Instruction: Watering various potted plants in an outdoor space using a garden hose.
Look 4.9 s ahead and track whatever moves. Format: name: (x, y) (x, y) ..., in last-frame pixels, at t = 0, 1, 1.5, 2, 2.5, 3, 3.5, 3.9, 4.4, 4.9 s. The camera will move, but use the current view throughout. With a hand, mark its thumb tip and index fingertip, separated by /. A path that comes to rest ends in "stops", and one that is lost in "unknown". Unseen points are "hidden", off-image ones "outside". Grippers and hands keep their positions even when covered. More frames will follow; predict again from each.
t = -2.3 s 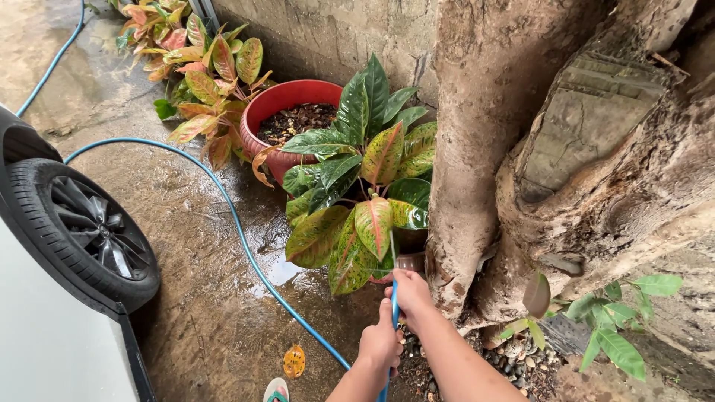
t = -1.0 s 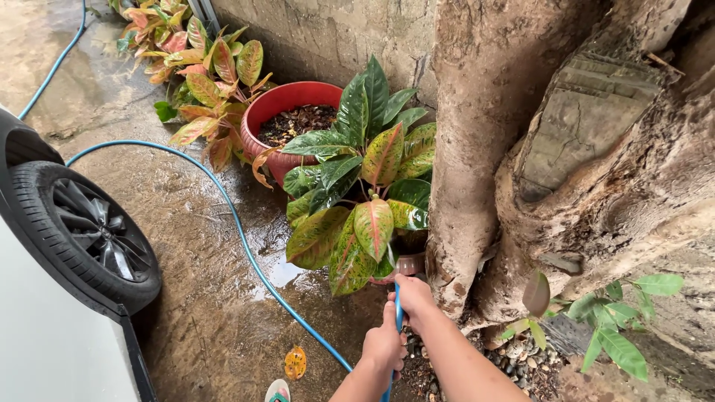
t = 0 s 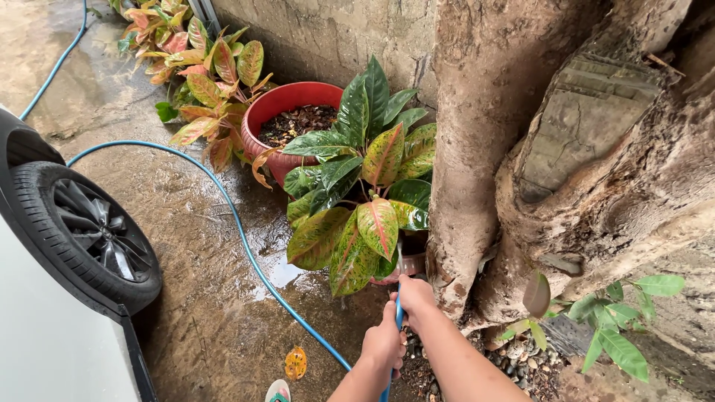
blue garden hose: (399, 305) (399, 304) (400, 305) (400, 302) (399, 295) (400, 294) (400, 294) (398, 286) (395, 282) (386, 278)
right hand: (402, 275)/(396, 285) (402, 270)/(397, 276) (403, 270)/(400, 274) (404, 270)/(400, 276) (406, 271)/(400, 271) (406, 270)/(402, 270) (405, 270)/(395, 274) (403, 261)/(397, 261) (398, 256)/(393, 254) (387, 252)/(384, 252)

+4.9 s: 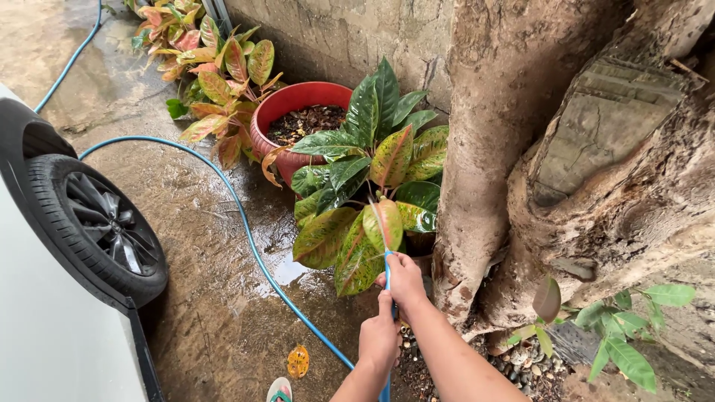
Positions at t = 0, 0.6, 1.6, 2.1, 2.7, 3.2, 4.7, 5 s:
blue garden hose: (388, 280) (388, 280) (394, 286) (394, 290) (394, 293) (395, 293) (393, 287) (393, 285)
left hand: (384, 291)/(395, 332) (383, 290)/(392, 332) (389, 293)/(396, 335) (388, 298)/(398, 338) (391, 301)/(398, 340) (392, 303)/(397, 341) (389, 297)/(398, 338) (389, 297)/(398, 337)
right hand: (389, 254)/(385, 254) (390, 254)/(389, 256) (399, 262)/(396, 265) (393, 269)/(395, 266) (393, 274)/(394, 272) (394, 275)/(394, 272) (392, 266)/(390, 262) (391, 265)/(390, 260)

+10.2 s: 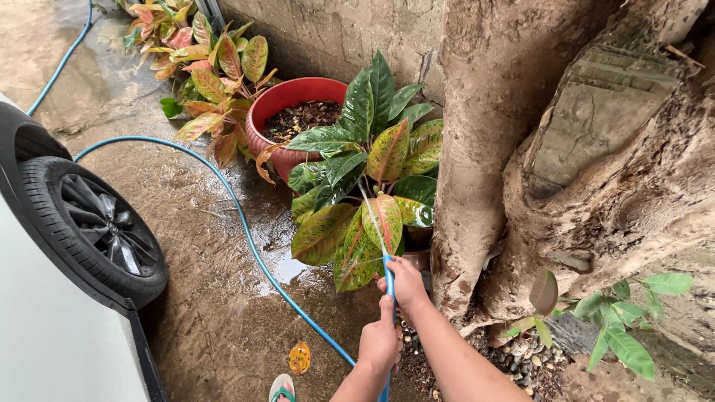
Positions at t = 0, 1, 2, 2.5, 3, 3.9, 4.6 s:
blue garden hose: (390, 284) (390, 282) (384, 274) (385, 276) (393, 276) (379, 288) (387, 298)
left hand: (387, 295)/(394, 336) (386, 295)/(394, 335) (379, 286)/(392, 328) (382, 289)/(394, 329) (382, 289)/(397, 328) (373, 308)/(389, 348) (378, 315)/(393, 358)
right hand: (390, 261)/(385, 258) (391, 261)/(388, 257) (384, 250)/(382, 249) (385, 251)/(383, 250) (395, 252)/(393, 250) (381, 267)/(381, 265) (391, 276)/(390, 268)

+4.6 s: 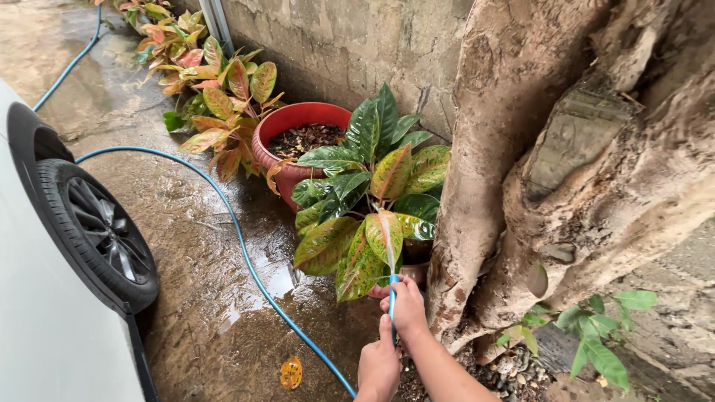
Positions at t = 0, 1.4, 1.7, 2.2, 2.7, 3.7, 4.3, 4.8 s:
blue garden hose: (392, 303) (383, 319) (382, 318) (386, 307) (397, 284) (402, 269) stops
left hand: (385, 317)/(398, 358) (377, 335)/(397, 375) (377, 335)/(394, 364) (382, 322)/(397, 362) (394, 302)/(410, 342) (407, 284)/(412, 322) stops
right hand: (395, 282)/(393, 275) (384, 298)/(383, 293) (382, 295)/(382, 291) (386, 286)/(387, 280) (398, 257)/(394, 255) (404, 242)/(397, 249) (402, 238)/(396, 240) (403, 238)/(397, 240)

